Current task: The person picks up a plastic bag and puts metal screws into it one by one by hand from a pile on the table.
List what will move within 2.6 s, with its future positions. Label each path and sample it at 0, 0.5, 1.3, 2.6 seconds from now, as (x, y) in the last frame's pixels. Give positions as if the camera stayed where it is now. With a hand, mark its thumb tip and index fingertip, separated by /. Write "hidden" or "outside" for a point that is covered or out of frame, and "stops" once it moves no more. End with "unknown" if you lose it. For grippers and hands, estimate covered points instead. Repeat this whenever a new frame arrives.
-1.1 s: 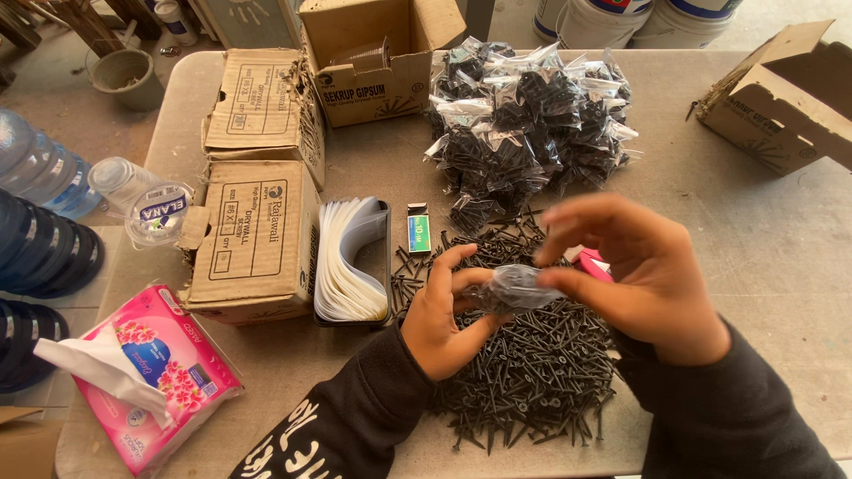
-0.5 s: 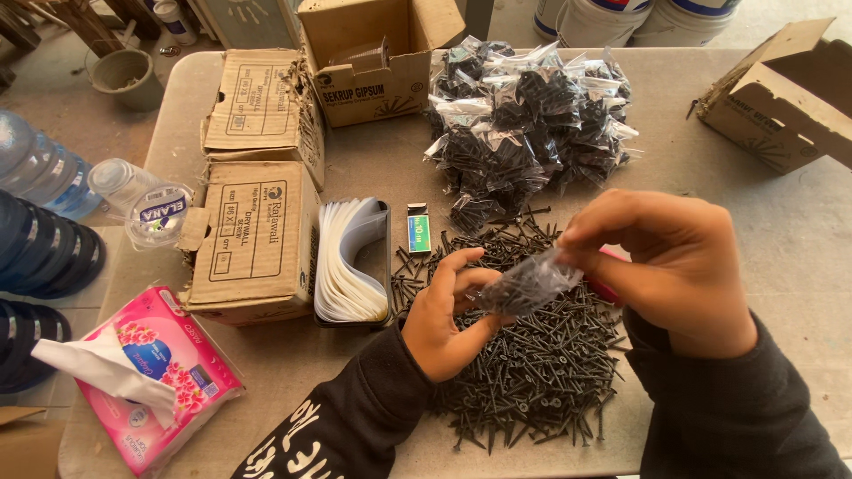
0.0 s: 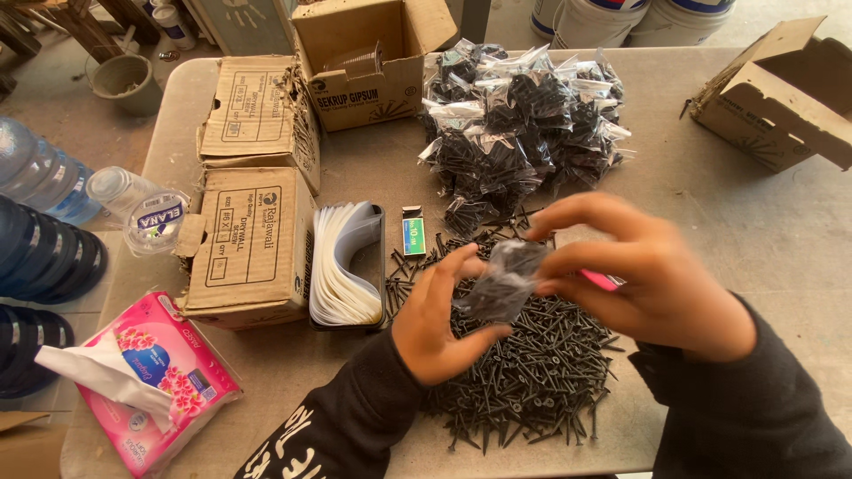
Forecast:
small clear plastic bag of screws: (502, 283) (518, 319) (538, 354) (518, 347)
left hand: (508, 333)/(475, 250) (502, 310)/(495, 323) (518, 369)/(523, 367) (508, 365)/(489, 366)
right hand: (546, 286)/(543, 278) (535, 313)/(535, 302) (577, 360)/(559, 366) (536, 342)/(523, 332)

